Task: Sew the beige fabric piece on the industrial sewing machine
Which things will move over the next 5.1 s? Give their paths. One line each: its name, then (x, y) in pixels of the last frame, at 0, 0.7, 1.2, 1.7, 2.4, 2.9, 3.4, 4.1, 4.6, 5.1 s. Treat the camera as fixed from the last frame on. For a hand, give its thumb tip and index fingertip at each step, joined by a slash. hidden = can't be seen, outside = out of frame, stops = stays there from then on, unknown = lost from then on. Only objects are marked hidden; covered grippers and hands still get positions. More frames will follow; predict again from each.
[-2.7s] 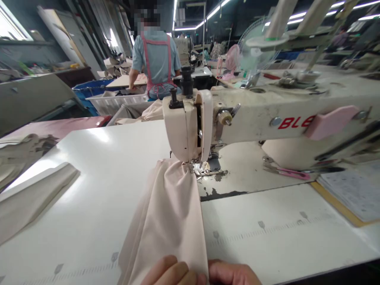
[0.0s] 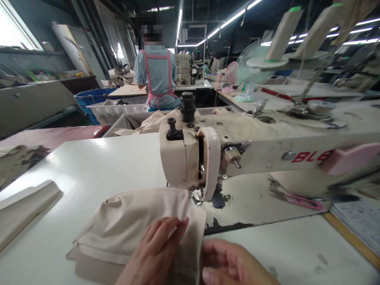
beige fabric piece: (141, 230) (133, 229) (134, 225) (136, 220) (132, 224) (132, 222) (136, 209) (134, 207) (133, 208) (133, 205)
left hand: (172, 243)/(188, 222) (185, 205)/(184, 211) (184, 199)/(190, 202) (184, 187)/(184, 193) (186, 217)/(182, 238) (193, 230)/(197, 225) unknown
right hand: (199, 259)/(190, 239) (201, 242)/(192, 217) (202, 232)/(187, 209) (202, 226)/(188, 210) (216, 249)/(200, 228) (212, 253)/(192, 234) (205, 243)/(191, 219) (209, 238)/(194, 217) (214, 233)/(194, 215) (213, 228)/(193, 211)

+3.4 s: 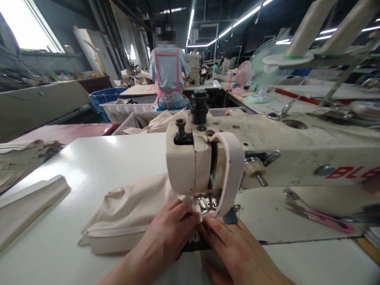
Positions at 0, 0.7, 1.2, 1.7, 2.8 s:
right hand: (210, 257)/(196, 228) (215, 252)/(199, 226) (222, 247)/(200, 225) (221, 242)/(198, 219) (222, 236)/(197, 210)

